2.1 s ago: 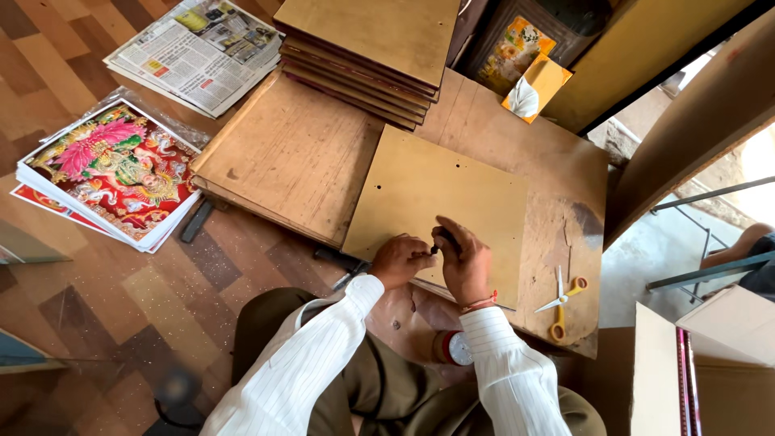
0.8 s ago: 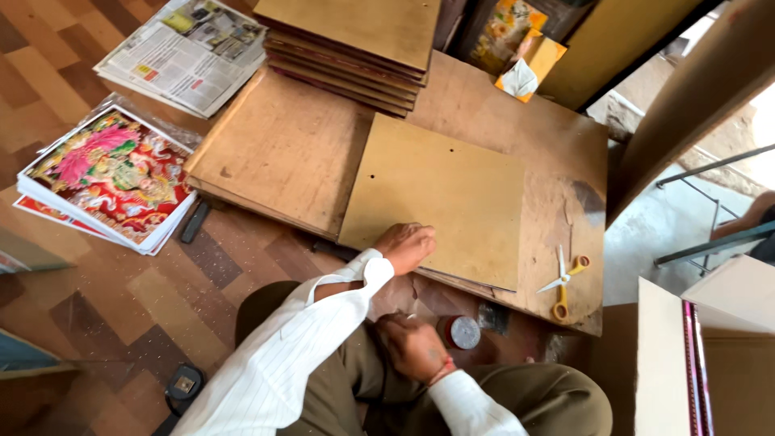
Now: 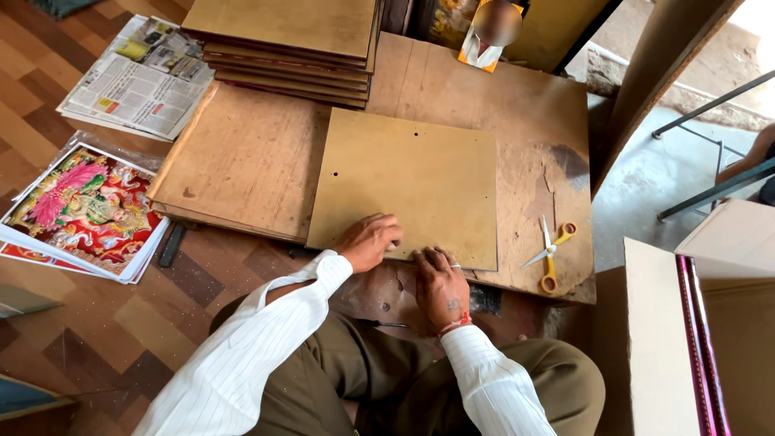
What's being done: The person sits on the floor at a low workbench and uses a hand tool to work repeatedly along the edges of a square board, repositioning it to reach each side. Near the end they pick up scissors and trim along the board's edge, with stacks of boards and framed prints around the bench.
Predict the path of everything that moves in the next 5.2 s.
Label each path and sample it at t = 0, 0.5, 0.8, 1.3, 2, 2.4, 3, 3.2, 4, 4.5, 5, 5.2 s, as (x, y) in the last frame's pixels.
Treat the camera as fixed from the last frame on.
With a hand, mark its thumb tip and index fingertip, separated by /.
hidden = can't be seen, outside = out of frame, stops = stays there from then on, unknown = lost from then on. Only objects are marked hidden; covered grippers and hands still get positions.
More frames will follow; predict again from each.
black-handled screwdriver: (373, 323) (373, 323) (373, 323) (373, 323) (373, 323) (373, 323) (373, 323) (373, 323) (373, 323) (373, 323) (356, 328) (353, 326)
left hand: (389, 242)/(392, 243) (394, 241)/(385, 240) (387, 249)/(387, 248) (384, 242)/(381, 240) (390, 245)/(385, 243) (385, 247)/(385, 245) (389, 244)/(385, 242) (389, 244)/(385, 242) (387, 249)/(387, 248) (387, 244)/(384, 244) (379, 249)/(378, 247) (375, 247)/(373, 246)
right hand: (423, 272)/(417, 250) (421, 282)/(414, 256) (420, 280)/(413, 253) (416, 277)/(411, 252) (418, 277)/(413, 252) (419, 281)/(415, 258) (418, 273)/(414, 251) (417, 272)/(413, 252) (417, 277)/(415, 259) (415, 273)/(412, 254) (359, 334)/(356, 323) (358, 328)/(353, 320)

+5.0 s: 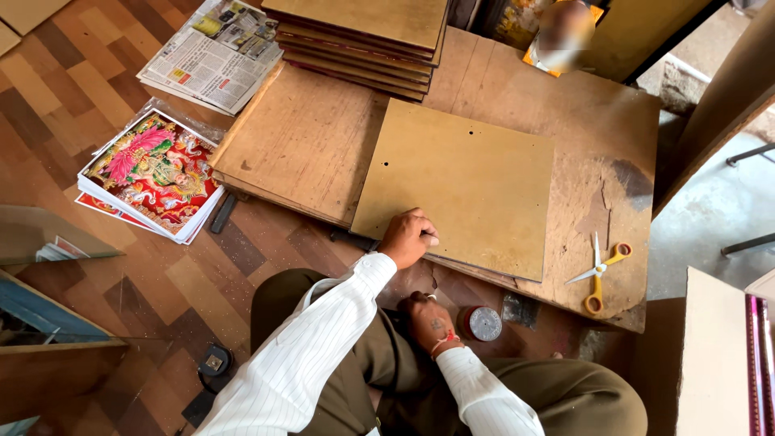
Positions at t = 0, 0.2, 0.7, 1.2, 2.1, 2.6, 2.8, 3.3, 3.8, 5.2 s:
black-handled screwdriver: (400, 314) (396, 311) (454, 251) (438, 240) (449, 243) (446, 238) (438, 233) (433, 231) (435, 234) (441, 243)
left hand: (434, 240)/(433, 237) (431, 238)/(429, 236) (423, 236)/(421, 237) (418, 237)/(417, 235) stops
right hand: (402, 320)/(400, 309) (401, 314)/(397, 306) (452, 256)/(475, 231) (437, 244)/(454, 224) (444, 245)/(469, 235) (440, 236)/(472, 218) (438, 237)/(455, 211) (427, 232)/(443, 207) (431, 235)/(446, 209) (437, 242)/(455, 230)

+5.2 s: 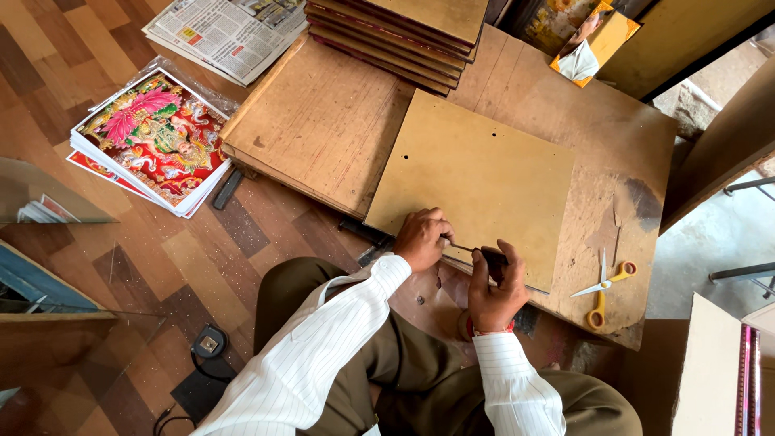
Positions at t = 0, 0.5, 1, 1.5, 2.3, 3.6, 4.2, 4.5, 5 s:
black-handled screwdriver: (481, 253) (483, 256) (485, 258) (497, 259) (480, 256) stops
right hand: (479, 253)/(500, 242) (482, 257)/(499, 253) (481, 254)/(497, 260) (495, 263)/(509, 257) (482, 261)/(504, 244) (486, 264)/(504, 249) (489, 261)/(504, 246) (488, 261)/(502, 247) (484, 262)/(495, 250)

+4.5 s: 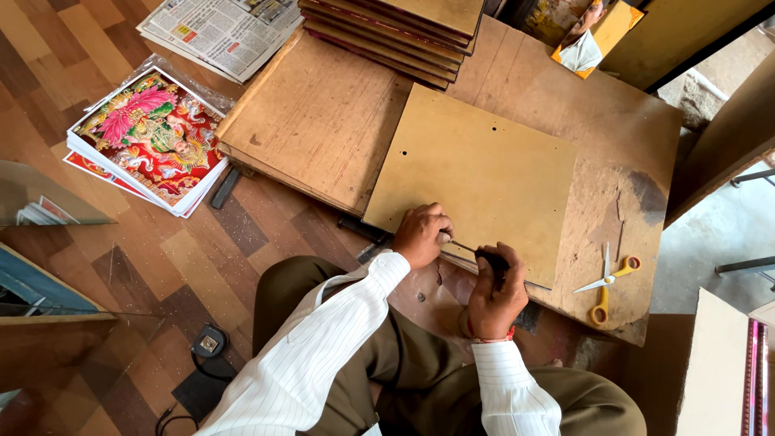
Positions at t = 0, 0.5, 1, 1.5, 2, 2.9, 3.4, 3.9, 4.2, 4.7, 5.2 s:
black-handled screwdriver: (480, 253) (476, 255) (490, 260) (482, 254) (478, 249) (483, 249) (480, 246) (481, 241) (481, 236) stops
right hand: (486, 260)/(500, 246) (482, 261)/(493, 249) (493, 265)/(511, 254) (485, 261)/(501, 250) (484, 257)/(499, 240) (489, 257)/(501, 239) (486, 253)/(496, 242) (484, 241)/(506, 219) (484, 241)/(506, 212) (481, 231)/(497, 223) (479, 230)/(513, 201)

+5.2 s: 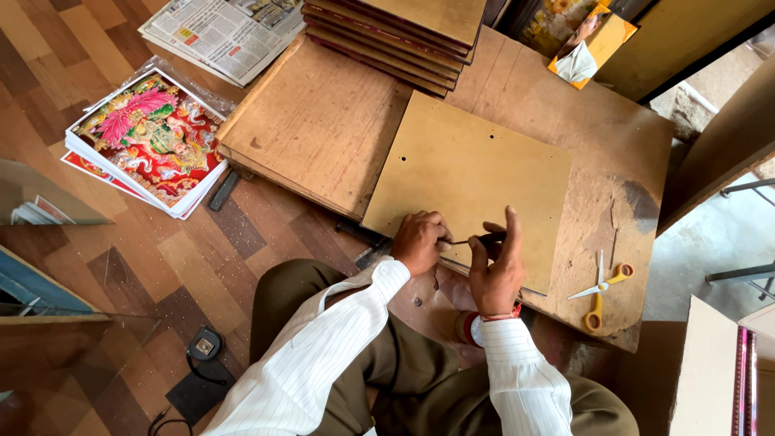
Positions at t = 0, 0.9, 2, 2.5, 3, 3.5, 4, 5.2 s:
black-handled screwdriver: (480, 241) (476, 240) (474, 235) (471, 228) (470, 226) (465, 220) (463, 217) hidden
left hand: (447, 246)/(449, 244) (436, 243)/(443, 244) (435, 245)/(443, 247) (453, 245)/(454, 240) (453, 243)/(452, 239) (450, 243)/(450, 240) (444, 239)/(442, 233) (463, 238)/(466, 234)
right hand: (477, 239)/(510, 211) (477, 233)/(492, 225) (469, 224)/(486, 220) (467, 223)/(475, 203) (466, 220)/(477, 194) (459, 221)/(470, 198) (471, 204)/(471, 217) (444, 223)/(471, 194)

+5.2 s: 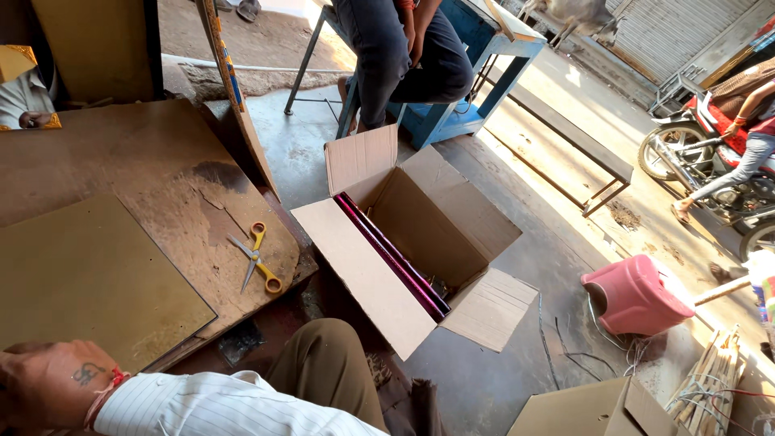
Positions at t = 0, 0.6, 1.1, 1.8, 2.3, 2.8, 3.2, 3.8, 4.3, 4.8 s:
black-handled screwdriver: hidden (30, 368) (0, 375) outside (11, 377) (5, 390) outside (2, 387) outside (16, 372)
left hand: (96, 362)/(96, 355) (52, 391)/(56, 381) (46, 391)/(39, 390) (45, 394)/(42, 395) (42, 398)/(38, 396) (52, 396)/(45, 397) (50, 393)/(44, 395) (42, 398)/(38, 396) (49, 394)/(46, 392) (51, 391)/(43, 392)
right hand: outside (22, 363)/outside outside outside outside outside outside outside outside outside/(33, 356)

